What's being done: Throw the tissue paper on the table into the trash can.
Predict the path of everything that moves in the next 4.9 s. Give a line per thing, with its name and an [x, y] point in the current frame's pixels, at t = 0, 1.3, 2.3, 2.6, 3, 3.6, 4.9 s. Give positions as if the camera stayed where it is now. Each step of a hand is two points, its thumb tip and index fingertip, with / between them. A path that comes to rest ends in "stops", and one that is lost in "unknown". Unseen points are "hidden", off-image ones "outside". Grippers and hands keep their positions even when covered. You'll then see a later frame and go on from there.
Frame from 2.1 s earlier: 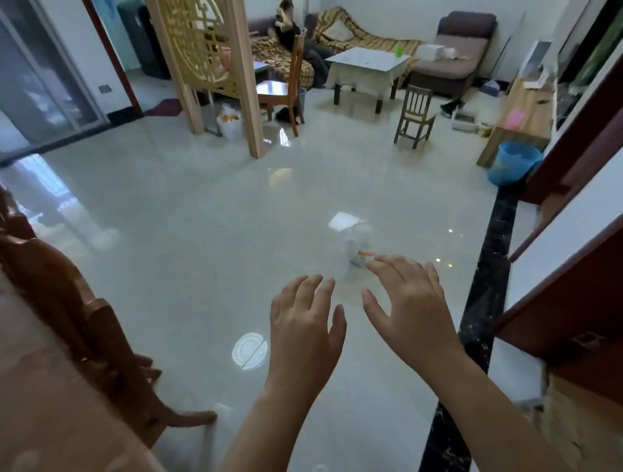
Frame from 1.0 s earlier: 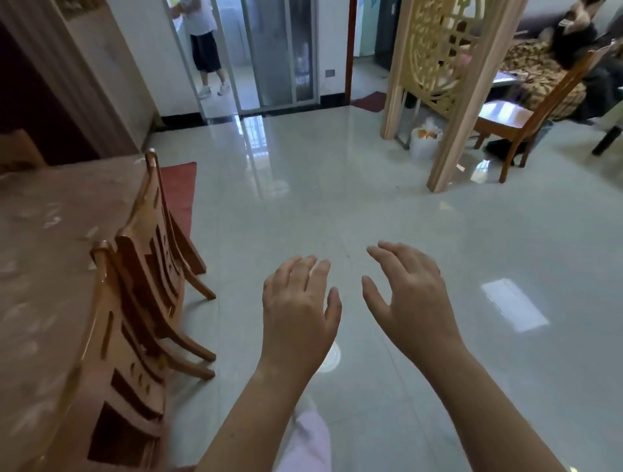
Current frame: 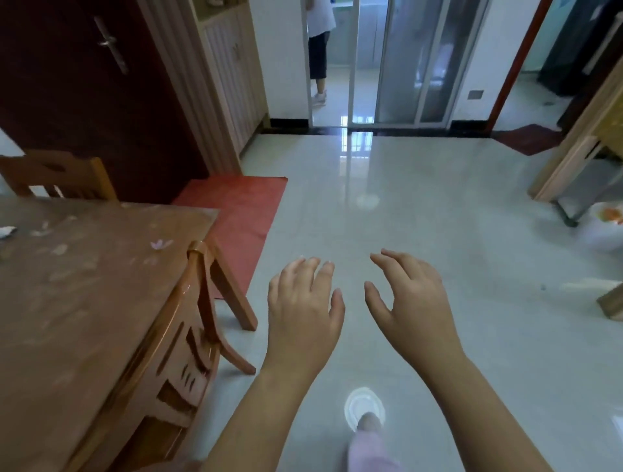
left hand: [334, 288]/[325, 267] [221, 107]/[215, 107] [138, 90]/[127, 90] [89, 92]/[78, 96] [33, 110]/[19, 115] outside outside
right hand: [373, 279]/[375, 259] [230, 99]/[228, 97] [148, 89]/[141, 86] [99, 89]/[91, 91] [41, 104]/[31, 107] outside [15, 229]/outside

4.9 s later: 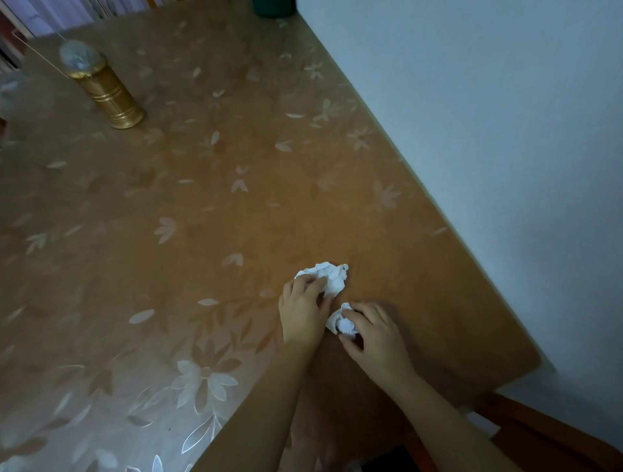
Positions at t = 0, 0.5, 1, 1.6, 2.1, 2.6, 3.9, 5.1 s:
larger crumpled white tissue: [326, 276] [331, 283] [318, 290] [276, 330] outside outside hidden outside
smaller crumpled white tissue: [343, 321] [350, 322] [357, 305] [352, 311] [271, 441] outside hidden outside
left hand: [332, 293]/[325, 284] [323, 295]/[322, 287] [316, 303]/[315, 305] [273, 353]/[274, 357] outside outside unknown
right hand: [342, 337]/[343, 314] [352, 336]/[356, 325] [359, 318]/[361, 313] [352, 331]/[357, 316] outside/[276, 452] outside unknown

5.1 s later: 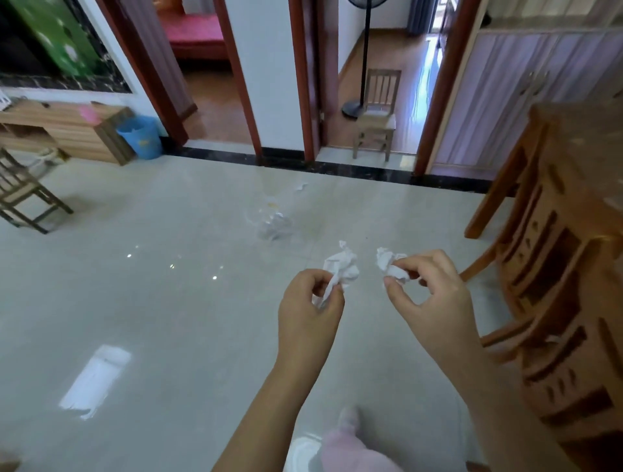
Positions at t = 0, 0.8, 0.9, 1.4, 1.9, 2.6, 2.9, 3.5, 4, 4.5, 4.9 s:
larger crumpled white tissue: [340, 268] [335, 95] [334, 83] [377, 53] [435, 24] [475, 6] [510, 5] outside outside outside outside
smaller crumpled white tissue: [391, 264] [364, 95] [361, 81] [398, 50] [453, 25] [487, 5] [524, 4] [616, 0] outside outside outside
left hand: [340, 285]/[342, 287] [333, 100]/[333, 96] [331, 87]/[330, 84] [374, 56]/[373, 52] [433, 27]/[433, 21] [469, 7]/[469, 4] [504, 6]/[504, 3] outside outside outside outside
right hand: [389, 279]/[394, 270] [361, 99]/[367, 98] [358, 86]/[364, 84] [394, 52]/[399, 53] [448, 28]/[452, 29] [483, 10]/[487, 5] [518, 9]/[523, 5] [607, 5]/[613, 1] outside outside outside

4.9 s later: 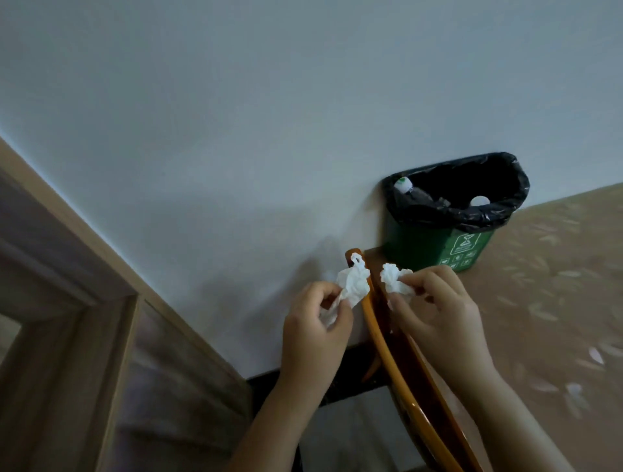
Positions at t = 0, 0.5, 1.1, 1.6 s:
larger crumpled white tissue: [353, 283] [396, 219] [444, 175] [451, 192]
smaller crumpled white tissue: [395, 279] [438, 222] [473, 179] hidden
left hand: [349, 299]/[346, 294] [388, 225]/[388, 221] [439, 172]/[435, 175] [440, 175]/[438, 173]
right hand: [392, 294]/[396, 285] [433, 236]/[436, 227] [466, 186]/[472, 181] [461, 191]/[470, 184]

